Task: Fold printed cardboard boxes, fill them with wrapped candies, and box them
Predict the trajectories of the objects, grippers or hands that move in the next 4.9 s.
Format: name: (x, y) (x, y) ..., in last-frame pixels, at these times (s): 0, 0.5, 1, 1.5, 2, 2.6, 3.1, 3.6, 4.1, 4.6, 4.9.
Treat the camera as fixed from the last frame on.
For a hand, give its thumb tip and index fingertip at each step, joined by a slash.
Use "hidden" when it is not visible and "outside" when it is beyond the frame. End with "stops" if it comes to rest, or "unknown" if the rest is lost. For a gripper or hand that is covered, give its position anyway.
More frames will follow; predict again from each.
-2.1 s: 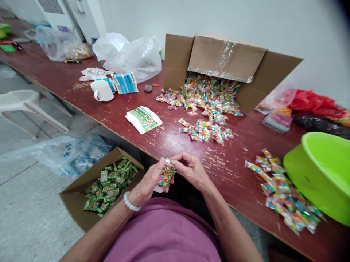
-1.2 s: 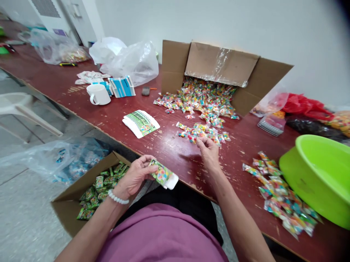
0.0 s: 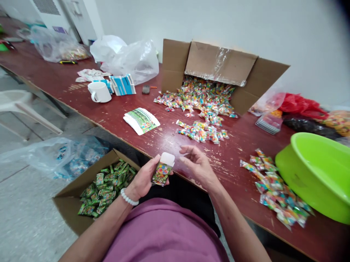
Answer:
green printed candy carton: (143, 120) (143, 120) (143, 120) (143, 120) (143, 120) (145, 119) (168, 166) (168, 168) (169, 166) (167, 174) (165, 171)
left hand: (164, 159)/(172, 161) (164, 154)/(175, 163) (162, 154)/(173, 159) (157, 154)/(165, 156) (119, 163)/(114, 157) (148, 127)/(142, 123) (171, 176)/(180, 173) (175, 175)/(174, 178) (169, 166)/(160, 149) (168, 170)/(168, 163) (167, 165)/(168, 156)
right hand: (179, 159)/(179, 151) (169, 164)/(168, 164) (165, 164)/(165, 164) (157, 184)/(156, 158) (164, 158)/(168, 146) (173, 155)/(172, 154) (171, 154)/(169, 152) (167, 166)/(166, 151) (172, 157)/(177, 148) (173, 159)/(172, 154) (173, 160)/(169, 159)

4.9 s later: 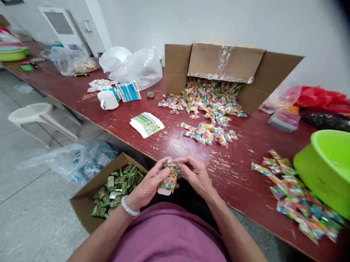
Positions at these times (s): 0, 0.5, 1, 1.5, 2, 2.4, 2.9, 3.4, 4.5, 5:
green printed candy carton: (170, 177) (169, 178) (167, 180) (150, 197) (146, 170) (150, 176) (147, 184) stops
colorful wrapped candy: hidden hidden hidden (185, 128) (158, 154) hidden hidden hidden hidden hidden
left hand: (172, 170)/(173, 160) (168, 160)/(180, 174) (170, 163)/(177, 161) (148, 199)/(154, 182) (151, 175)/(154, 167) (159, 173)/(161, 171) (154, 166)/(163, 173) (151, 161)/(168, 172) (153, 163)/(162, 175) (152, 164)/(161, 175)
right hand: (178, 164)/(174, 163) (172, 163)/(173, 166) (171, 173)/(168, 171) (186, 126)/(186, 126) (160, 155)/(157, 155) (162, 164)/(158, 158) (160, 168)/(163, 159) (159, 173)/(155, 176) (152, 172)/(155, 173) (153, 169)/(155, 175)

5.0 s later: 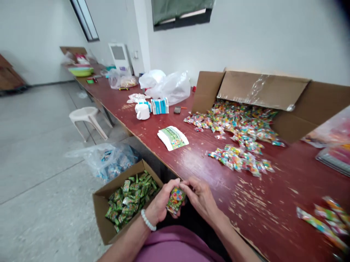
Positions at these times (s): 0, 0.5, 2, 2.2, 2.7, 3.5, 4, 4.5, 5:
green printed candy carton: (176, 199) (166, 194) (171, 183) (171, 185) hidden hidden hidden hidden hidden
green printed candy carton: (174, 138) (174, 138) (174, 138) (174, 138) (174, 138) (179, 143) (188, 190) (190, 185) (194, 182)
left hand: (178, 177)/(185, 192) (170, 179)/(172, 180) (172, 174)/(176, 173) (174, 177)/(176, 176) (151, 158)/(147, 151) (180, 148)/(175, 146) (196, 199)/(201, 195) (202, 201)/(199, 201) (199, 184)/(190, 168)
right hand: (180, 183)/(180, 190) (164, 207)/(167, 181) (169, 195)/(175, 167) (170, 195)/(172, 169) (196, 171)/(198, 161) (198, 169)/(200, 161) (198, 177)/(191, 171) (196, 187)/(190, 171) (202, 176)/(203, 169)

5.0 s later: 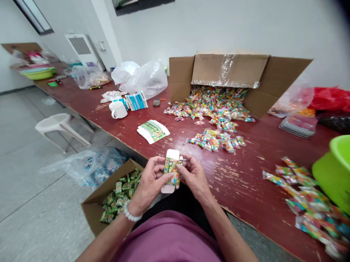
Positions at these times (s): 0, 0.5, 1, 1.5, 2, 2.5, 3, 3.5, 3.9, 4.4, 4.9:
green printed candy carton: (172, 172) (170, 184) (167, 184) (166, 183) (164, 184) (161, 198) (154, 187) (173, 176) (170, 180) (168, 185) (168, 184)
colorful wrapped candy: hidden hidden hidden hidden hidden hidden (179, 155) (179, 160) (176, 167) hidden hidden
left hand: (174, 173)/(167, 160) (170, 172)/(169, 170) (168, 169)/(172, 170) (166, 163)/(174, 163) (169, 167)/(174, 165) (164, 190)/(163, 188) (157, 189)/(155, 186) (178, 179)/(178, 167) (177, 182)/(177, 170) (173, 169)/(181, 173) (172, 170)/(176, 168)
right hand: (177, 165)/(179, 158) (175, 166)/(174, 167) (172, 170)/(171, 172) (171, 169)/(173, 174) (170, 174)/(169, 180) (191, 142)/(187, 142) (177, 154)/(182, 151) (177, 161)/(183, 163) (176, 167)/(179, 172) (173, 174)/(177, 165) (172, 173)/(172, 169)

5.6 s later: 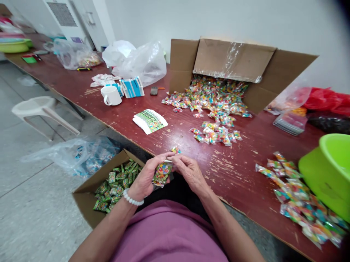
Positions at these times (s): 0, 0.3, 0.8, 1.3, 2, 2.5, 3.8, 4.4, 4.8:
green printed candy carton: (151, 120) (151, 120) (151, 120) (151, 120) (154, 120) (166, 146) (172, 168) (168, 179) (165, 178)
colorful wrapped candy: (176, 149) (176, 149) (176, 149) (177, 150) (174, 152) (185, 150) stops
left hand: (166, 158)/(174, 153) (166, 155)/(177, 156) (165, 163)/(170, 158) (128, 157)/(126, 153) (156, 127)/(151, 123) (164, 146)/(156, 144) (174, 172)/(165, 152) (171, 169)/(169, 161) (166, 162)/(174, 167)
right hand: (172, 160)/(169, 165) (169, 165)/(170, 168) (157, 192)/(162, 166) (172, 158)/(175, 148) (174, 155)/(175, 150) (184, 151)/(186, 144) (177, 159)/(180, 150) (174, 164)/(174, 161) (171, 163)/(171, 168)

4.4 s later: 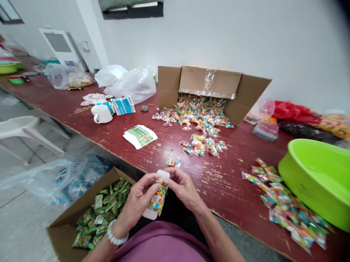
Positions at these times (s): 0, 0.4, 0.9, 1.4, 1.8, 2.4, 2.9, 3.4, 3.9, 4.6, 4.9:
green printed candy carton: (157, 196) (154, 196) (153, 195) (149, 204) (147, 211) (147, 196) (150, 197) (152, 198) (149, 206) stops
colorful wrapped candy: (173, 163) (173, 163) (173, 163) (173, 163) (172, 164) (157, 188) (162, 181) (162, 181) hidden hidden hidden
left hand: (161, 186)/(160, 177) (155, 179)/(165, 183) (157, 176)/(165, 190) (154, 182)/(164, 183) (150, 207)/(151, 198) (153, 200)/(154, 194) (158, 202)/(162, 190) (160, 203)/(165, 183) (155, 186)/(164, 190) (152, 179)/(161, 185) (153, 180)/(164, 180)
right hand: (163, 180)/(164, 177) (161, 180)/(161, 185) (160, 181)/(161, 183) (157, 193)/(154, 193) (174, 165)/(175, 161) (161, 186)/(157, 188) (164, 183)/(163, 176) (165, 178)/(163, 174) (160, 185)/(161, 175) (156, 191)/(153, 192) (154, 191)/(157, 191)

